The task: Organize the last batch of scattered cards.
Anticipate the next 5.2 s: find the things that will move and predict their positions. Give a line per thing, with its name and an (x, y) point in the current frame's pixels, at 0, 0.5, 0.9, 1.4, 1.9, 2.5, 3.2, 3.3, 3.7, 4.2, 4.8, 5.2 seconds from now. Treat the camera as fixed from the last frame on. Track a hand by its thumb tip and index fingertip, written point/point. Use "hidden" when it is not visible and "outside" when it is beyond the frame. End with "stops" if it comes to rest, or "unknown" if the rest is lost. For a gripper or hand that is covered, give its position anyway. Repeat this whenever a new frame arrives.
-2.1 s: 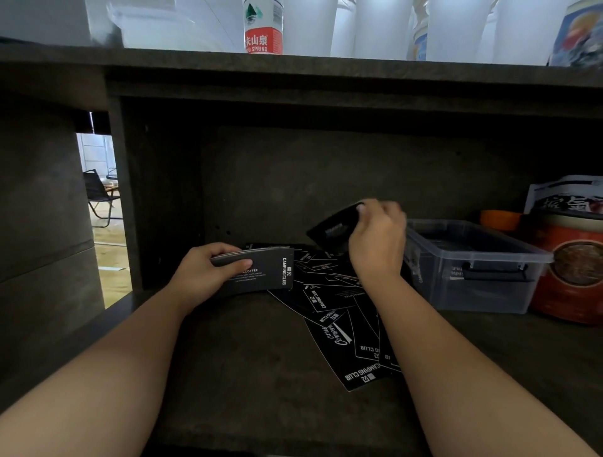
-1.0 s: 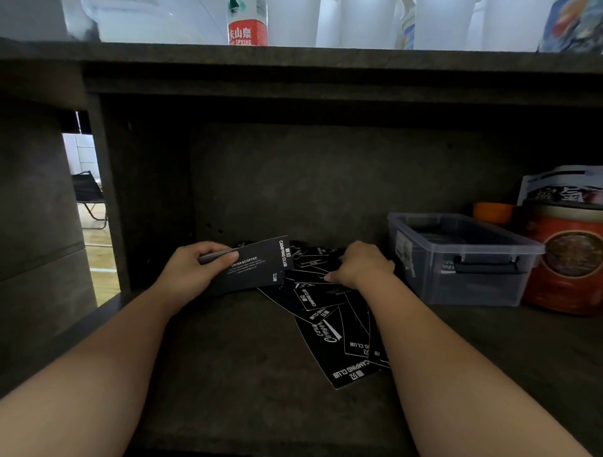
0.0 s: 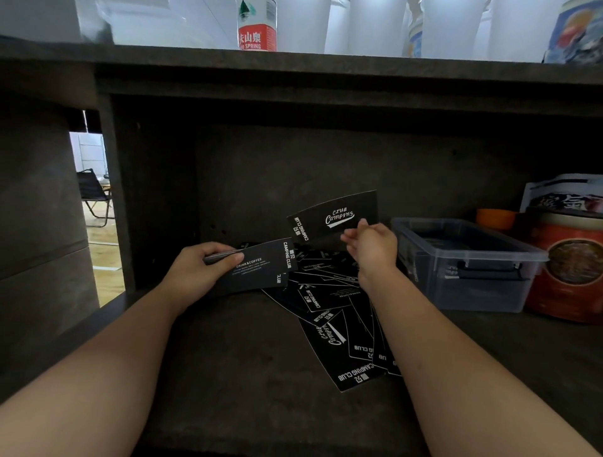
black printed card: (334, 218) (274, 260) hidden hidden hidden hidden hidden hidden hidden hidden hidden hidden
black printed card: hidden hidden hidden hidden (323, 258) (270, 274) hidden hidden hidden hidden hidden hidden
black printed card: hidden hidden hidden hidden hidden hidden hidden hidden (322, 225) (269, 271) hidden hidden
right hand: (361, 223)/(361, 222) (294, 263)/(308, 260) (289, 273)/(295, 252) (340, 264)/(337, 255) (346, 257)/(352, 252) (297, 256)/(295, 253) (339, 275)/(347, 267) (342, 276)/(350, 267) (362, 189)/(356, 189) (307, 253)/(302, 259) (319, 275)/(330, 261) (325, 275)/(330, 261)

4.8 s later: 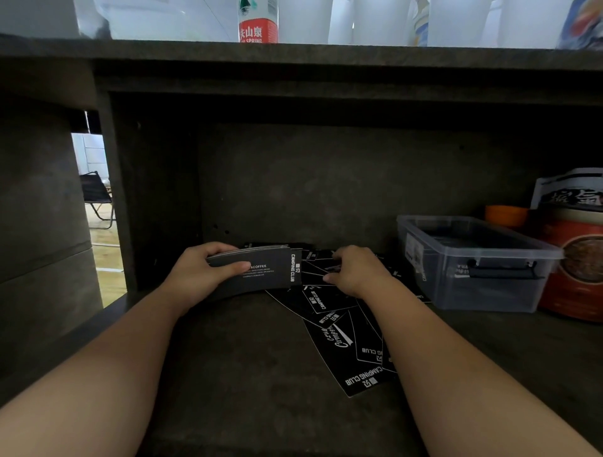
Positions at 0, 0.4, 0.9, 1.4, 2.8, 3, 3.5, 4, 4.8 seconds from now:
black printed card: hidden hidden (319, 257) (321, 234) hidden hidden hidden hidden hidden
right hand: (324, 275)/(335, 261) (330, 275)/(335, 261) (325, 244)/(327, 251) (358, 207)/(349, 207) (329, 271)/(344, 247) (324, 271)/(328, 242) (326, 271)/(335, 267) (344, 260)/(353, 254) (377, 209)/(377, 200)

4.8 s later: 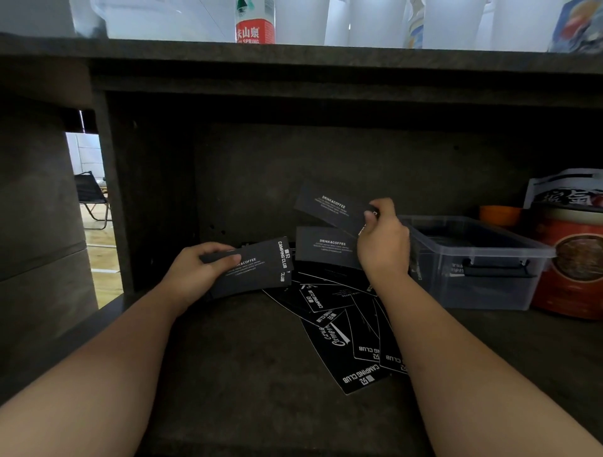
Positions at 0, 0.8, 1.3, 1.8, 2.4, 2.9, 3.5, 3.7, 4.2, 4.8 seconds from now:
stack of black cards: (249, 267) (241, 268) (252, 271) (259, 274) (251, 269) (247, 270) (252, 274) (241, 272) (229, 266) (230, 267)
black printed card: (329, 246) (269, 274) hidden hidden hidden hidden hidden hidden hidden hidden
black printed card: (332, 206) (307, 220) (298, 238) hidden hidden hidden hidden hidden hidden hidden
black printed card: hidden hidden hidden hidden hidden hidden hidden (323, 293) (320, 269) (273, 270)
left hand: (240, 255)/(239, 248) (246, 265)/(239, 248) (232, 259)/(229, 239) (236, 238)/(248, 245) (234, 237)/(231, 235) (208, 237)/(204, 224) (238, 240)/(225, 265) (220, 236)/(214, 261) (201, 234)/(199, 257) (201, 226)/(210, 260)
right hand: (373, 209)/(373, 200) (344, 222)/(339, 220) (334, 237)/(328, 239) (294, 258)/(294, 246) (269, 269)/(270, 249) (268, 272)/(277, 236) (270, 281)/(275, 242) (313, 283)/(335, 254) (330, 256)/(323, 242) (295, 268)/(280, 258)

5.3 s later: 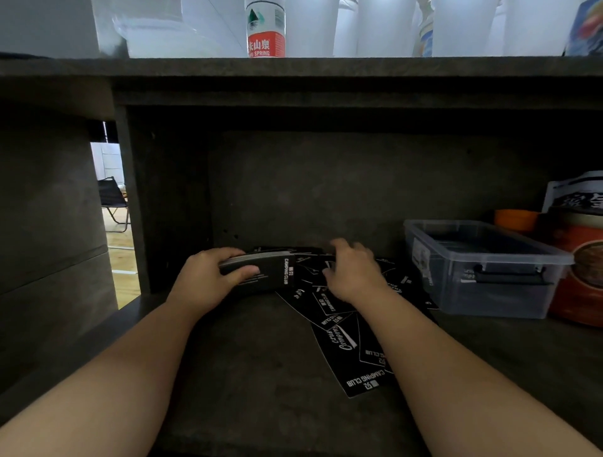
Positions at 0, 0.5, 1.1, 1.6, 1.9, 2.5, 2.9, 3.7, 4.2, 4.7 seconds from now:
stack of black cards: (257, 271) (257, 271) (245, 275) (259, 275) stops
black printed card: hidden (342, 225) (298, 259) hidden hidden hidden hidden hidden hidden hidden
left hand: (255, 268)/(249, 255) (253, 265)/(246, 254) (232, 240)/(247, 252) (260, 274)/(252, 256) (258, 272)/(250, 257) (258, 270)/(247, 255) (257, 270)/(247, 254) (260, 273)/(250, 254) (251, 272)/(241, 240) (252, 271)/(245, 247)
right hand: (323, 265)/(333, 237) (321, 235)/(352, 208) (314, 289)/(316, 245) (324, 269)/(337, 242) (326, 279)/(345, 265) (350, 224)/(344, 226) (361, 225)/(357, 225) (326, 280)/(344, 261) (334, 280)/(348, 265) (340, 221)/(359, 220)

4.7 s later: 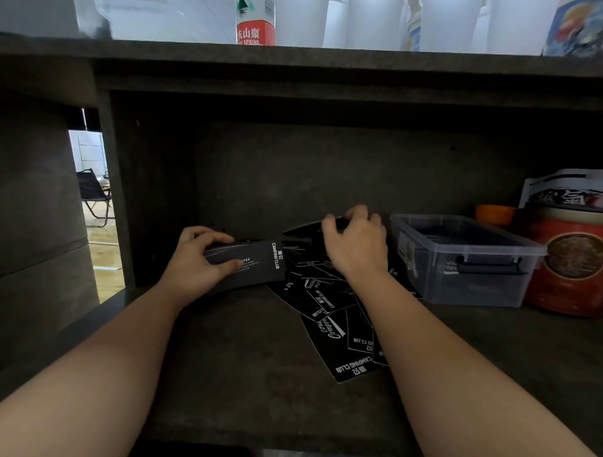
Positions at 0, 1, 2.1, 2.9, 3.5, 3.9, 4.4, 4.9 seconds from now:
black printed card: (313, 229) (267, 273) hidden hidden hidden hidden hidden hidden
black printed card: hidden hidden hidden hidden (311, 254) (303, 229) (264, 268) hidden
left hand: (241, 263)/(233, 239) (248, 261)/(237, 242) (251, 264)/(240, 249) (249, 266)/(238, 250) (249, 262)/(237, 249) (247, 252)/(238, 248) (251, 271)/(239, 248) (239, 268)/(238, 243)
right hand: (330, 213)/(348, 213) (288, 254)/(296, 261) (268, 281)/(272, 234) (307, 268)/(319, 268) (323, 269)/(333, 242) (331, 238)/(316, 231) (303, 264)/(282, 228) (322, 279)/(342, 260)

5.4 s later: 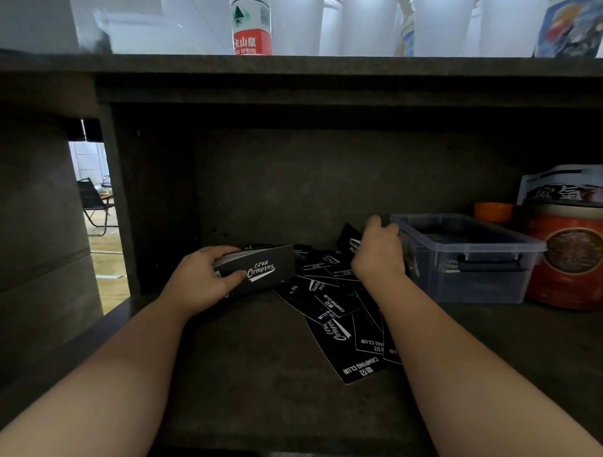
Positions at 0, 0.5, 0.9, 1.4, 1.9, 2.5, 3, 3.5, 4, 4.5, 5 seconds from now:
black printed card: (351, 241) (311, 238) (318, 231) (324, 238) (338, 236) (338, 245) (292, 242) (260, 269) hidden hidden hidden
left hand: (243, 273)/(241, 250) (248, 276)/(241, 248) (245, 272)/(242, 250) (245, 272)/(241, 250) (245, 272)/(242, 251) (245, 272)/(241, 252) (233, 245)/(241, 251) (240, 242)/(249, 254) (257, 272)/(245, 244) (269, 267)/(237, 250) (268, 272)/(244, 254)
right hand: (361, 260)/(369, 228) (344, 231)/(333, 222) (349, 223)/(351, 218) (364, 219)/(357, 228) (353, 246)/(361, 237) (357, 260)/(366, 241) (326, 247)/(328, 235) (301, 260)/(285, 239) (280, 275)/(294, 234) (264, 288)/(287, 231) (277, 278)/(286, 230)

